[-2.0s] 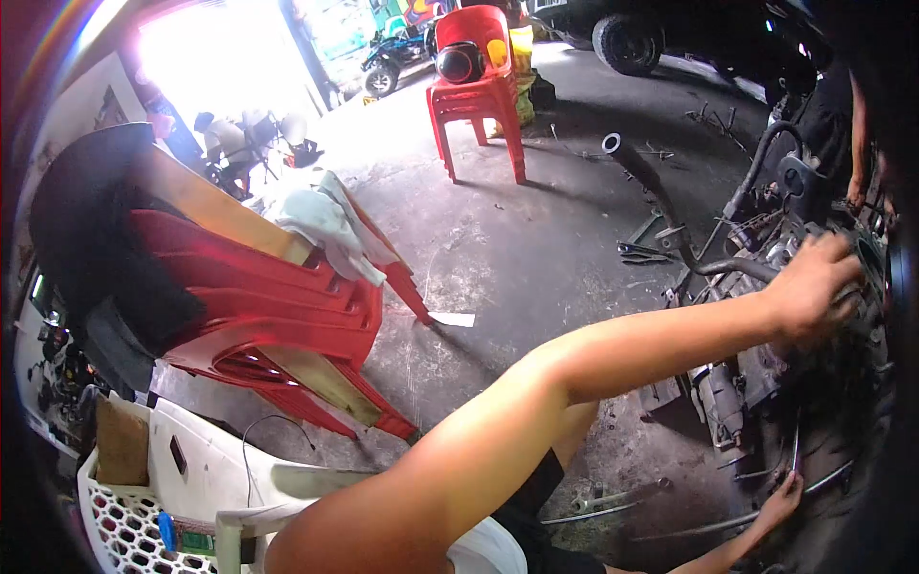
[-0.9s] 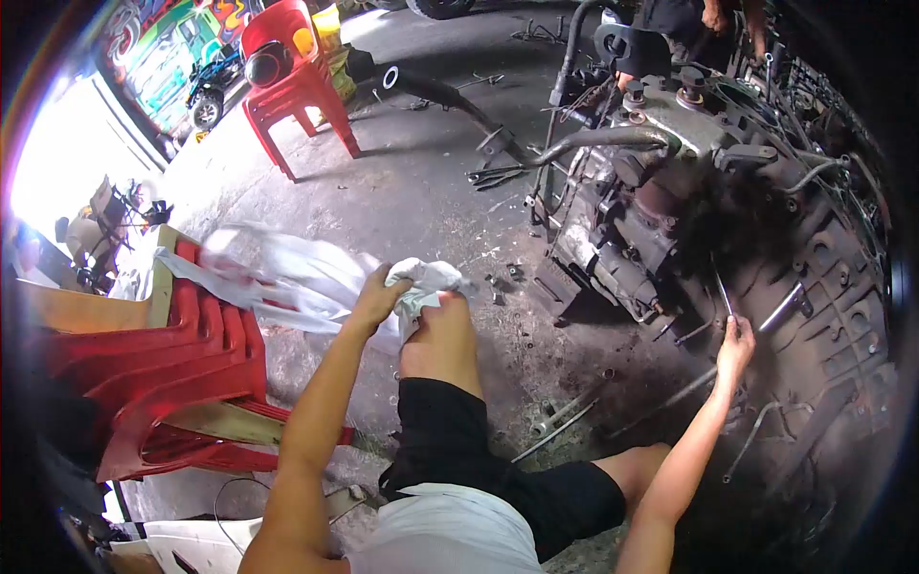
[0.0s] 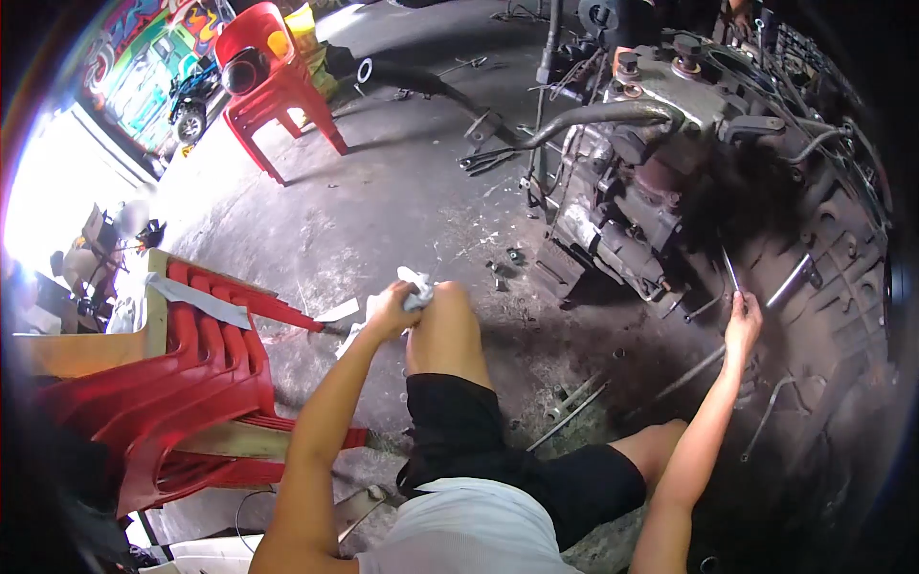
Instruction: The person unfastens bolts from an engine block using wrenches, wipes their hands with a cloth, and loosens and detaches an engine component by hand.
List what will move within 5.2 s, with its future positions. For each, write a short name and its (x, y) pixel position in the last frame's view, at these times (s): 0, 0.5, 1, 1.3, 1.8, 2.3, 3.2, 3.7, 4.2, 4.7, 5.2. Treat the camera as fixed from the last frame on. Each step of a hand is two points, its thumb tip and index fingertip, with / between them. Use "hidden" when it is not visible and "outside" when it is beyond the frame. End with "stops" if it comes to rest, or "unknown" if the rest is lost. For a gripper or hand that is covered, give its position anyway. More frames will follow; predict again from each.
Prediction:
white cloth rag: (414, 290) (397, 302) (402, 337) (373, 324) (397, 341) (408, 343) (421, 325) (419, 300) (471, 275) (491, 280) (491, 280)
left hand: (415, 309)/(412, 290) (383, 288)/(374, 273) (368, 330)/(364, 313) (308, 322)/(306, 316) (362, 335)/(357, 335) (389, 300)/(385, 302) (441, 337)/(441, 336) (452, 298)/(452, 296) (476, 276)/(471, 271) (474, 233)/(478, 208) (769, 126)/(740, 61)

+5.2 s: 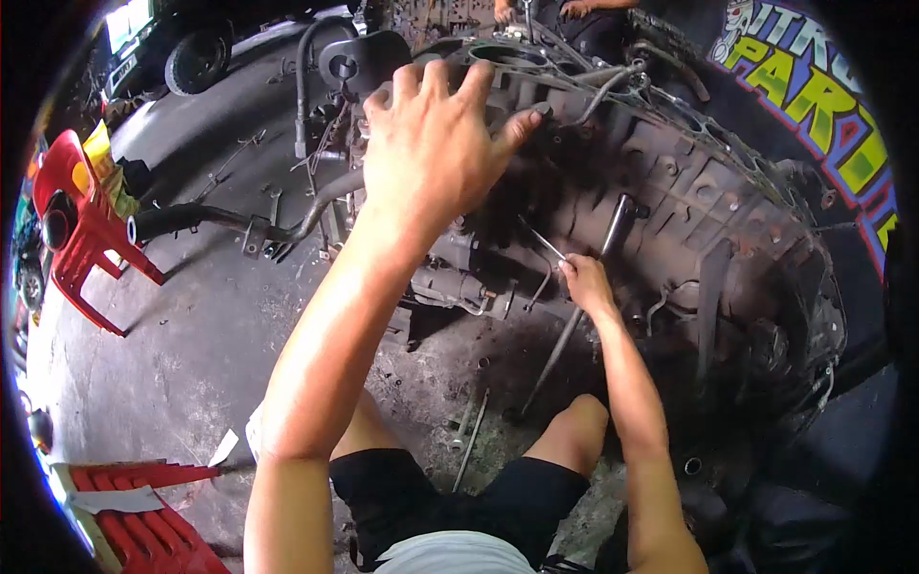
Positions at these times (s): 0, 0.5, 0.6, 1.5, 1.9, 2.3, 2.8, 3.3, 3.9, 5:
silver combination wrench: (547, 244) (547, 266) (555, 265) (542, 209) (534, 203) (540, 197) (551, 201) (553, 197) (551, 194) hidden
left hand: (528, 119)/(482, 61) (524, 113)/(473, 79) (521, 112)/(473, 83) (524, 128)/(471, 95) (518, 119)/(471, 100) (516, 117)/(472, 92) (546, 236)/(545, 197) (546, 212)/(512, 183) (543, 207)/(517, 178) (525, 191)/(512, 169)
right hand: (563, 261)/(565, 262) (560, 293)/(561, 290) (572, 292)/(573, 287) (557, 207)/(557, 207) (549, 188)/(553, 189) (552, 147)/(548, 164) (561, 145)/(549, 149) (651, 188)/(647, 164) (591, 146)/(580, 149) (516, 160)/(523, 159)

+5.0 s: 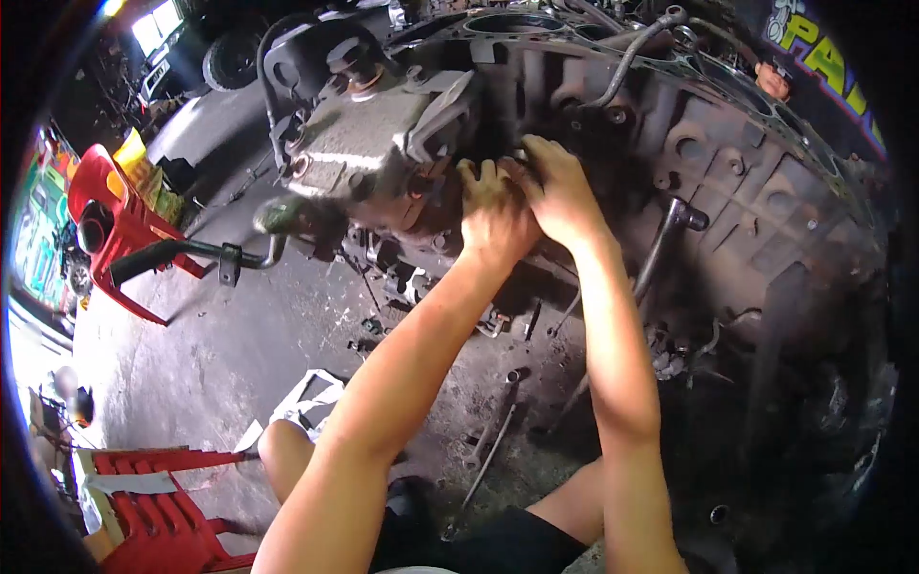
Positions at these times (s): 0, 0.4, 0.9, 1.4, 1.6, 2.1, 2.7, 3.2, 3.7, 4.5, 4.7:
silver combination wrench: hidden hidden (554, 204) (595, 246) (592, 248) (583, 255) (580, 261) (588, 250) (555, 219) (534, 216) (533, 217)
left hand: (536, 197)/(519, 168) (395, 307)/(380, 266) (288, 166)/(291, 120) (290, 175)/(299, 136) (291, 174)/(302, 138) (293, 171)/(299, 138) (288, 173)/(295, 143) (291, 179)/(293, 149) (293, 174)/(290, 146) (301, 183)/(288, 147) (308, 194)/(270, 164)
right hand: (508, 160)/(521, 157) (511, 171)/(500, 159) (583, 194)/(589, 188) (623, 256)/(624, 254) (623, 262)/(625, 259) (615, 279)/(620, 275) (611, 290)/(613, 284) (621, 273)/(628, 267) (579, 219)/(588, 212) (545, 184)/(549, 150) (550, 184)/(537, 138)

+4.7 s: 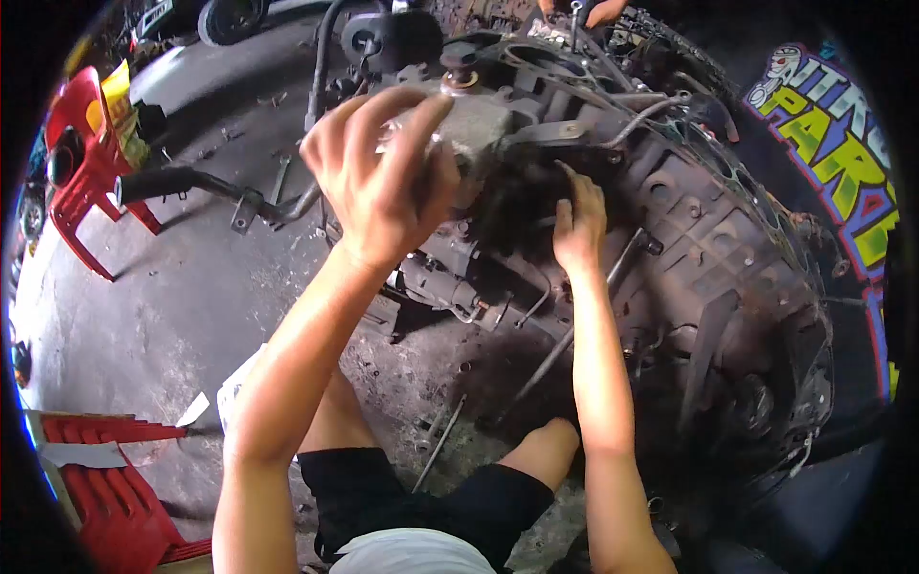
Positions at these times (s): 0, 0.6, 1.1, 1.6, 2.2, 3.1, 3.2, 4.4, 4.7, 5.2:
silver combination wrench: (547, 221) (574, 217) (566, 216) (558, 209) (549, 201) hidden hidden (437, 420) (442, 431) (433, 431)
left hand: (445, 158)/(449, 125) (559, 225)/(540, 177) (559, 224)/(528, 207) (554, 224)/(530, 201) (548, 218)/(526, 207) (479, 265)/(484, 233) (463, 214)/(468, 174) (422, 143)/(439, 93) (418, 143)/(434, 91) (419, 147)/(430, 84)
right hand: (565, 199)/(564, 163) (621, 205)/(604, 159) (610, 177)/(577, 173) (583, 169)/(555, 169) (642, 186)/(617, 178) (548, 171)/(538, 182) (548, 170)/(536, 179) (435, 394)/(434, 408) (446, 400)/(447, 401) (421, 427)/(428, 411)

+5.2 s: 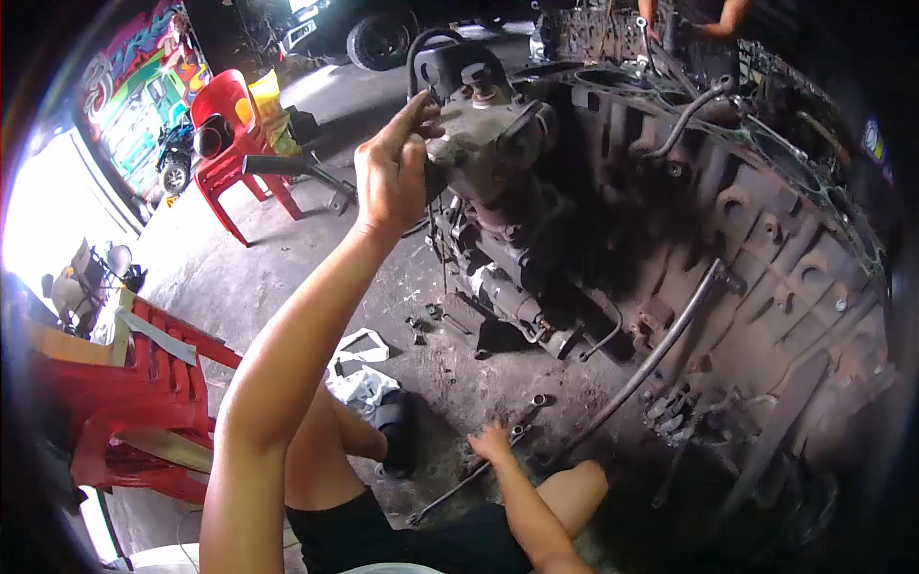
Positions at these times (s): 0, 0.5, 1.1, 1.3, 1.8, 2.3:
left hand: (412, 141)/(423, 96) (408, 141)/(416, 92) (417, 146)/(422, 113) (415, 146)/(415, 109) (331, 141)/(323, 130) (357, 162)/(349, 174)
right hand: (467, 437)/(482, 426) (469, 436)/(479, 426) (497, 425)/(505, 419) (524, 325)/(535, 315) (475, 61)/(497, 24) (470, 85)/(500, 76)

